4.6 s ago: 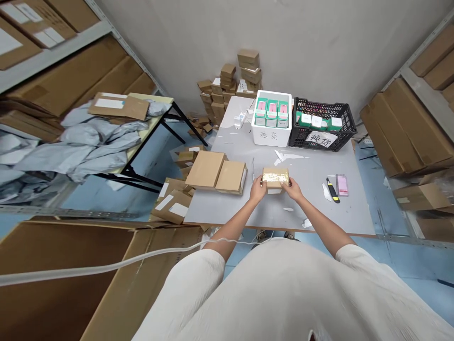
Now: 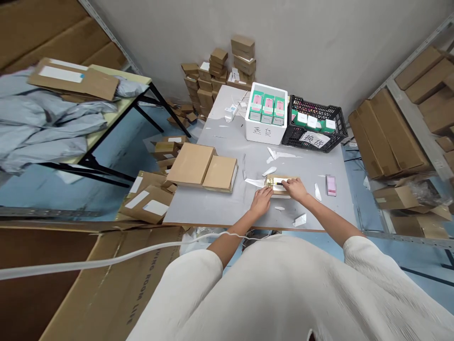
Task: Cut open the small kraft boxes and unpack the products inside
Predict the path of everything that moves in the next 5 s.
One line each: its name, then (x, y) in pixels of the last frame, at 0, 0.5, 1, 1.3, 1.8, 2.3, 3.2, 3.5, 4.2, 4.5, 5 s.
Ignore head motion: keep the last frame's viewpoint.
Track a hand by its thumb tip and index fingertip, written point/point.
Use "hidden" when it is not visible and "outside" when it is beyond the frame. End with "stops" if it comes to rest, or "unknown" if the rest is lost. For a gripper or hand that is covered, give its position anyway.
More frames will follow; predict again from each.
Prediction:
small taped kraft box: (279, 186) (282, 187) (285, 187) (289, 187) (294, 187) (295, 186) (294, 189) stops
black and yellow utility knife: (284, 184) (289, 185) (300, 186) (320, 187) (325, 194) (323, 191) (321, 195) (320, 198) (324, 197) (325, 199) (318, 199)
left hand: (268, 201)/(276, 191) (271, 200)/(278, 190) (272, 196)/(278, 189) (274, 196)/(280, 189) (302, 194)/(303, 186) (303, 194)/(304, 188) (299, 198)/(303, 191) (300, 198)/(303, 191) (301, 195)/(303, 185) (296, 188)/(300, 181) (294, 190)/(301, 182)
right hand: (285, 186)/(283, 185) (293, 185)/(290, 185) (302, 188)/(299, 186) (322, 188)/(319, 189) (330, 196)/(326, 197) (327, 194)/(323, 193) (323, 196)/(322, 200) (322, 199)/(321, 203) (325, 196)/(324, 199) (324, 199)/(321, 198) (319, 202)/(316, 197)

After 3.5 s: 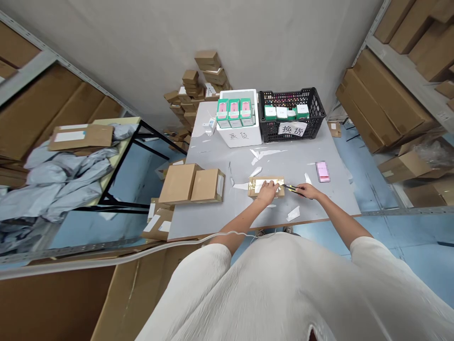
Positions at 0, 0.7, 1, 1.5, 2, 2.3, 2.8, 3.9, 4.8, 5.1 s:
black and yellow utility knife: (294, 189) (297, 188) (297, 190) (293, 191) (293, 190) (296, 189) (292, 188) (274, 182) (279, 181) (279, 178)
left hand: (275, 195)/(278, 186) (274, 192)/(276, 180) (268, 185)/(272, 177) (267, 187)/(274, 177) (267, 189)/(274, 177) (267, 190)/(274, 177) (266, 190)/(273, 177) (257, 197)/(256, 187) (272, 195)/(266, 183) (276, 203)/(271, 184)
right hand: (294, 191)/(297, 194) (296, 188)/(298, 190) (296, 191)/(294, 190) (294, 195)/(291, 190) (293, 193)/(291, 188) (295, 193)/(292, 187) (294, 191)/(291, 186) (274, 186)/(273, 182) (278, 186)/(280, 184) (277, 181)/(279, 180)

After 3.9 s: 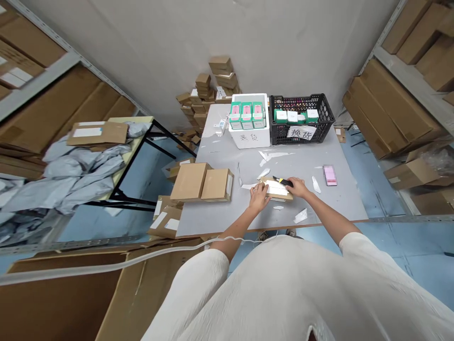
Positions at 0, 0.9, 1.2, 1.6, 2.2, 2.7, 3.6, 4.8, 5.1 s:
black and yellow utility knife: (286, 182) (291, 181) (292, 178) (292, 181) (296, 185) (300, 186) (300, 191) stops
left hand: (269, 196)/(268, 186) (284, 194)/(278, 183) (288, 203)/(283, 184) (272, 201)/(280, 184) (278, 197)/(283, 187) (280, 196)/(284, 188) (280, 197)/(285, 187) (275, 188)/(278, 180) (274, 185)/(279, 179)
right hand: (286, 186)/(285, 182) (290, 186)/(292, 185) (290, 181)/(291, 180) (289, 182)/(292, 182) (296, 185)/(297, 189) (301, 188)/(300, 190) (298, 194)/(301, 196) (298, 194)/(296, 191) (298, 194)/(296, 190)

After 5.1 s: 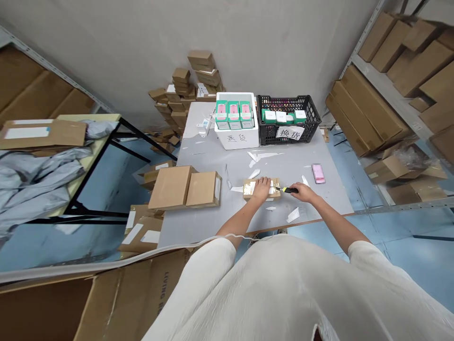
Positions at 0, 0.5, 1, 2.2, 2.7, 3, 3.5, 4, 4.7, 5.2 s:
small taped kraft box: (262, 189) (262, 189) (262, 188) (267, 192) (274, 186) (274, 185) (277, 194) (275, 181) (270, 181) (267, 182)
black and yellow utility knife: (291, 190) (289, 191) (289, 190) (284, 183) (293, 184) (293, 185) (297, 181) (298, 178) (275, 178) (269, 179)
left hand: (267, 187)/(271, 180) (264, 190)/(270, 179) (265, 190)/(270, 179) (258, 199)/(252, 185) (263, 193)/(256, 181) (264, 197)/(257, 185) (262, 192)/(257, 187) (261, 192)/(262, 183) (261, 201)/(267, 186) (258, 202)/(266, 187)
right hand: (292, 194)/(289, 190) (289, 194)/(287, 189) (290, 193)/(287, 187) (284, 188)/(285, 186) (292, 185)/(294, 185) (292, 188)/(294, 188) (296, 183)/(297, 185) (297, 179)/(296, 179) (276, 180)/(274, 178) (270, 181)/(270, 181)

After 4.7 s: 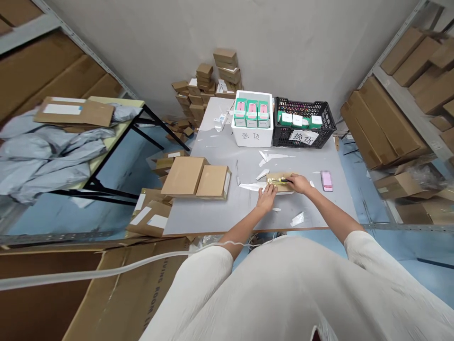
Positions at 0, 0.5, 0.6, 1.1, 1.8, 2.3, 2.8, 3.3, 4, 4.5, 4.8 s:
black and yellow utility knife: (287, 180) (281, 180) (281, 180) (295, 179) (320, 177) (314, 184) (309, 188) (306, 192) (308, 201) (311, 195) (306, 198)
left hand: (270, 201)/(277, 187) (268, 202)/(277, 187) (268, 202)/(277, 187) (268, 202)/(278, 188) (275, 198)/(280, 189) (293, 191)/(293, 183) (283, 196)/(286, 187) (278, 200)/(283, 190) (279, 200)/(283, 192) (282, 191)/(286, 184) (281, 190)/(286, 184)
right hand: (288, 182)/(285, 180) (282, 182)/(281, 182) (282, 182)/(281, 182) (294, 182)/(293, 182) (322, 178)/(319, 179) (315, 185)/(311, 185) (314, 189)/(309, 190) (308, 193)/(306, 196) (304, 203)/(305, 204) (312, 196)/(310, 197) (308, 200)/(303, 196)

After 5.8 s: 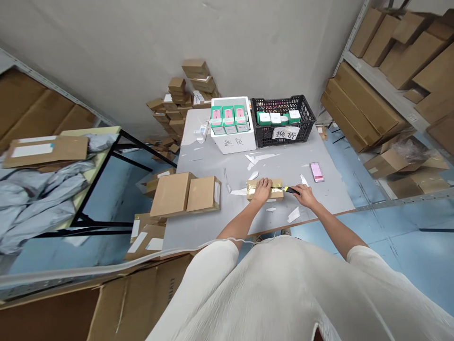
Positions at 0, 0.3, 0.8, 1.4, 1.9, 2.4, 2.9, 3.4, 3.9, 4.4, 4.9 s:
small taped kraft box: (265, 189) (266, 190) (269, 194) (274, 187) (276, 184) (271, 183) (266, 191) stops
black and yellow utility knife: (292, 190) (301, 186) (275, 180) (286, 184) (292, 179) (291, 182) (290, 185) (293, 187) (296, 192) (295, 188) (291, 192)
left hand: (266, 191)/(272, 182) (267, 192)/(273, 181) (263, 202)/(261, 189) (268, 191)/(266, 180) (287, 192)/(278, 179) (271, 199)/(280, 183) (277, 199)/(278, 189) (277, 199)/(280, 190) (277, 198)/(279, 190) (272, 188)/(275, 179) (270, 189)/(273, 181)
right hand: (295, 193)/(291, 188) (303, 189)/(301, 182) (279, 184)/(276, 179) (287, 188)/(286, 184) (290, 183)/(292, 182) unknown

